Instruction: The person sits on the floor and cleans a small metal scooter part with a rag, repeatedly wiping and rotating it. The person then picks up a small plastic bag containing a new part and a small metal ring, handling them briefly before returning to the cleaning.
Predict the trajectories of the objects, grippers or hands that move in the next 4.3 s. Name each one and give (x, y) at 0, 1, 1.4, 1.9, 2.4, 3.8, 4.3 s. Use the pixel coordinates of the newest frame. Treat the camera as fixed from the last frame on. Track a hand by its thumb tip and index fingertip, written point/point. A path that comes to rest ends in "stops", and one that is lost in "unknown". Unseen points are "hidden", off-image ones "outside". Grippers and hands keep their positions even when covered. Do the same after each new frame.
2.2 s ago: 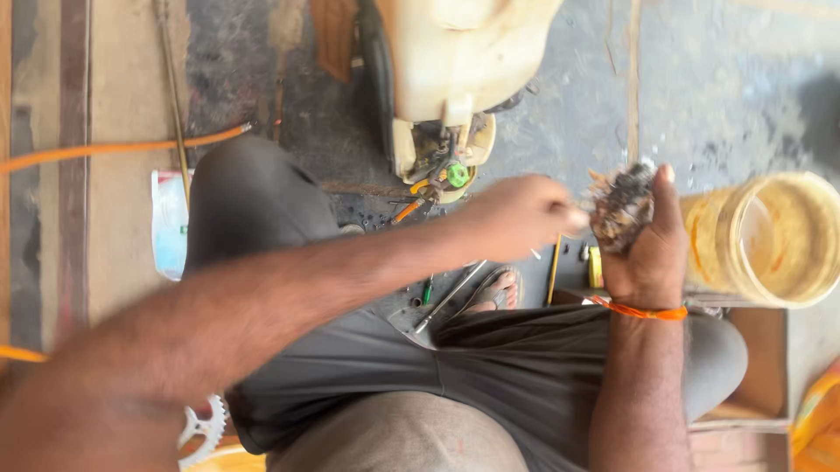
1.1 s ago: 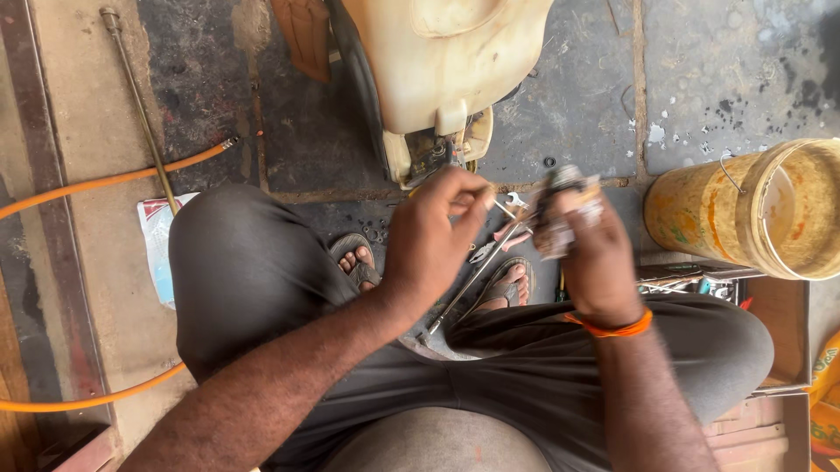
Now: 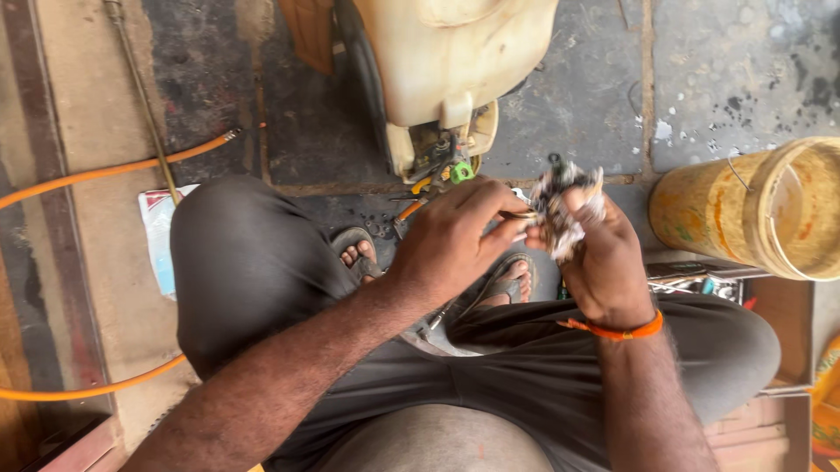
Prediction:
dirty multicoloured rag: (564, 206) (534, 242) (627, 219) (535, 238) (540, 227) (518, 225) (537, 234)
small ring-shaped metal part: (525, 215) (520, 219) (518, 220) hidden hidden hidden (509, 225)
left hand: (524, 225)/(511, 214) (502, 230)/(500, 223) (505, 222)/(503, 218) (503, 233)/(499, 223) (492, 231)/(484, 222) (484, 236)/(482, 225) (504, 230)/(502, 215)
right hand: (579, 193)/(553, 188) (511, 231)/(530, 222) (625, 202)/(624, 202) (510, 238)/(537, 223) (519, 232)/(517, 225) (503, 225)/(499, 213) (529, 223)/(516, 221)

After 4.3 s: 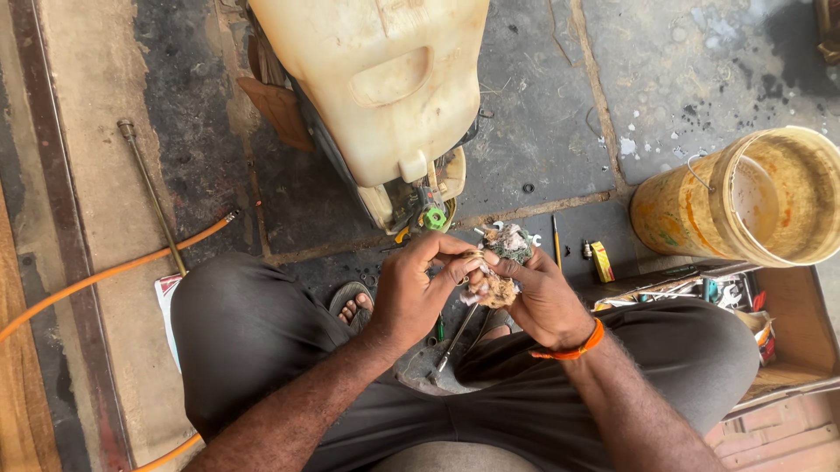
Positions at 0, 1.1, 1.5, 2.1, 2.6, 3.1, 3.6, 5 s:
dirty multicoloured rag: (503, 262) (508, 239) (471, 262) (490, 247) (830, 182) (480, 260) (474, 259) (508, 256)
small ring-shaped metal part: (472, 258) hidden hidden hidden (452, 245) hidden hidden (457, 240)
left hand: (469, 263)/(465, 251) (467, 245)/(475, 247) (454, 234)/(465, 247) (483, 261)/(499, 268) (448, 237)/(453, 254) (462, 251)/(476, 250) (460, 253)/(471, 252) (443, 229)/(457, 245)
right hand: (493, 254)/(482, 253) (528, 225)/(508, 212) (468, 264)/(479, 259) (492, 243)/(495, 250) outside/(816, 179) (474, 272)/(477, 227) (474, 277)/(483, 237) (520, 221)/(501, 234)

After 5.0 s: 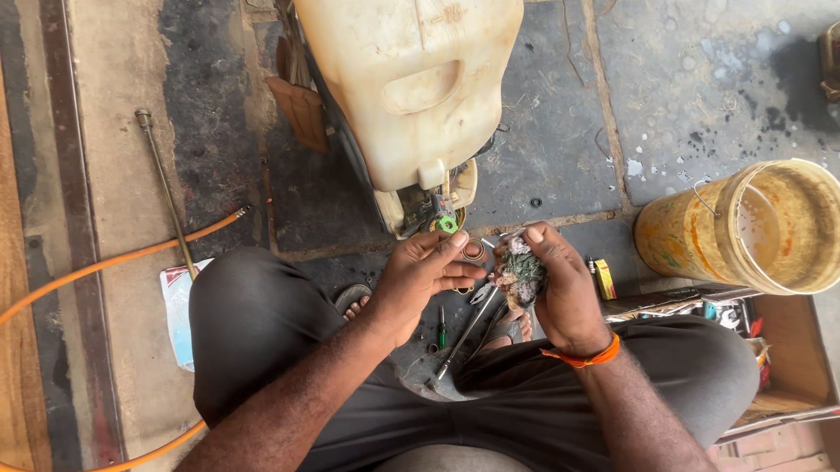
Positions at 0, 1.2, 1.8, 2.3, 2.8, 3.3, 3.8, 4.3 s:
dirty multicoloured rag: (521, 267) (484, 279) (528, 279) (473, 281) (501, 308) (499, 306) (503, 301) (502, 296)
left hand: (460, 237)/(472, 254) (468, 246)/(454, 268) (470, 243)/(469, 248) (467, 239)/(454, 264) (487, 266)/(482, 252) (479, 271)/(482, 260) (472, 271)/(485, 251) (477, 266)/(489, 246)
right hand: (535, 234)/(515, 246) (486, 292)/(462, 270) (534, 262)/(507, 268) (493, 307)/(475, 266) (508, 288)/(480, 266) (504, 285)/(475, 263) (515, 289)/(487, 261) (514, 285)/(487, 261)

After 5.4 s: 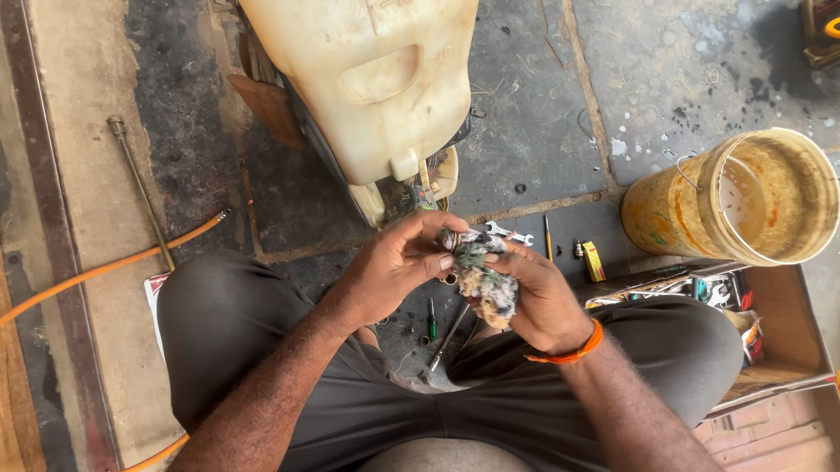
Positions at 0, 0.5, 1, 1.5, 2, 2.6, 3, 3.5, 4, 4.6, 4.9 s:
dirty multicoloured rag: (484, 277) (468, 266) (467, 280) (521, 259) (486, 234) (505, 242) (473, 256) (490, 271) hidden hidden hidden
small ring-shaped metal part: (448, 240) (448, 260) (437, 246) (425, 231) (452, 244) (470, 265) (446, 262) hidden hidden hidden hidden
left hand: (450, 258)/(460, 226) (446, 238)/(452, 268) (449, 245)/(453, 246) (419, 213)/(428, 240) (438, 237)/(453, 253) (459, 262)/(474, 272) (444, 246)/(456, 262) (466, 255)/(456, 259) (388, 195)/(393, 194) (317, 218)/(344, 215) (283, 222)/(313, 217)
right hand: (492, 259)/(468, 247) (490, 290)/(463, 253) (480, 281)/(458, 251) (520, 233)/(499, 229) (492, 255)/(485, 209) (493, 244)/(488, 231) (471, 272)/(481, 260) (465, 274)/(471, 235) (423, 280)/(429, 281) (391, 300)/(390, 297) (363, 284)/(357, 273)

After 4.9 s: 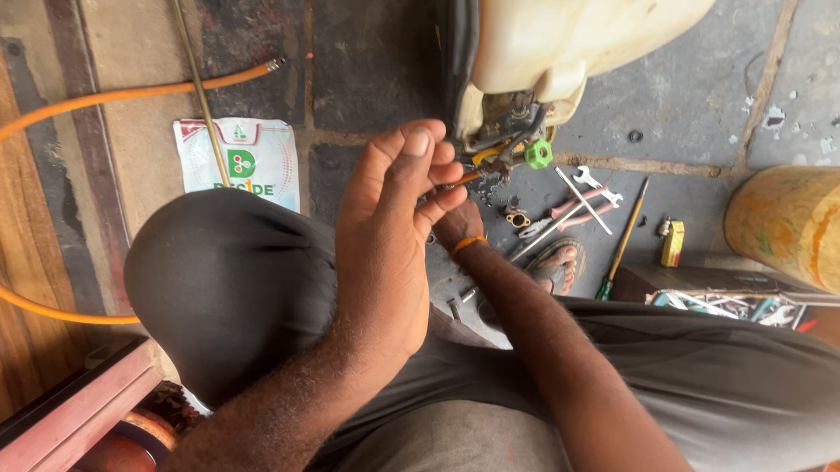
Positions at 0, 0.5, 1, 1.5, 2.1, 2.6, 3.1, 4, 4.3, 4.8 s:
dirty multicoloured rag: hidden hidden (446, 237) (645, 292) (564, 197) (642, 182) (631, 219) (737, 185) (621, 191) (659, 191)
small ring-shaped metal part: hidden hidden hidden (626, 225) hidden hidden hidden (602, 171) hidden hidden
left hand: (411, 147)/(439, 139) (417, 149)/(438, 146) (468, 162)/(470, 154) (600, 239)/(592, 240) (561, 239)/(547, 228) (587, 245)/(562, 240) (587, 233)/(563, 231) (582, 197)/(562, 208) (590, 215)/(567, 216) (584, 199)/(588, 201)
right hand: (422, 198)/(418, 183) (402, 178)/(398, 185) (410, 206)/(407, 199) (637, 245)/(637, 239) (577, 237)/(588, 197) (665, 181)/(677, 176) (603, 225)/(637, 190) (747, 152)/(705, 147) (617, 211)/(590, 194) (685, 201)/(623, 196)

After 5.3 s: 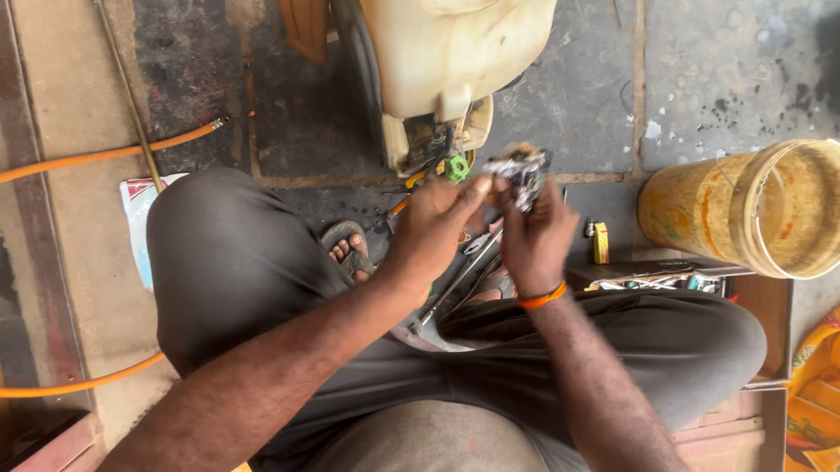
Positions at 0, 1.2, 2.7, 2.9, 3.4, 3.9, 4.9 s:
dirty multicoloured rag: (521, 176) (519, 201) (568, 181) (528, 183) (513, 205) (570, 185) (499, 193)
left hand: (481, 186)/(483, 196) (498, 209)/(485, 214) (455, 152)/(468, 177) (473, 177)/(478, 187) (482, 190)/(495, 194) (480, 180)/(493, 187) (489, 207)/(488, 202)
right hand: (496, 184)/(502, 178) (517, 209)/(499, 194) (587, 183)/(541, 187) (552, 188)/(531, 185) (489, 226)/(500, 233) (579, 162)/(553, 154) (507, 197)/(496, 191)

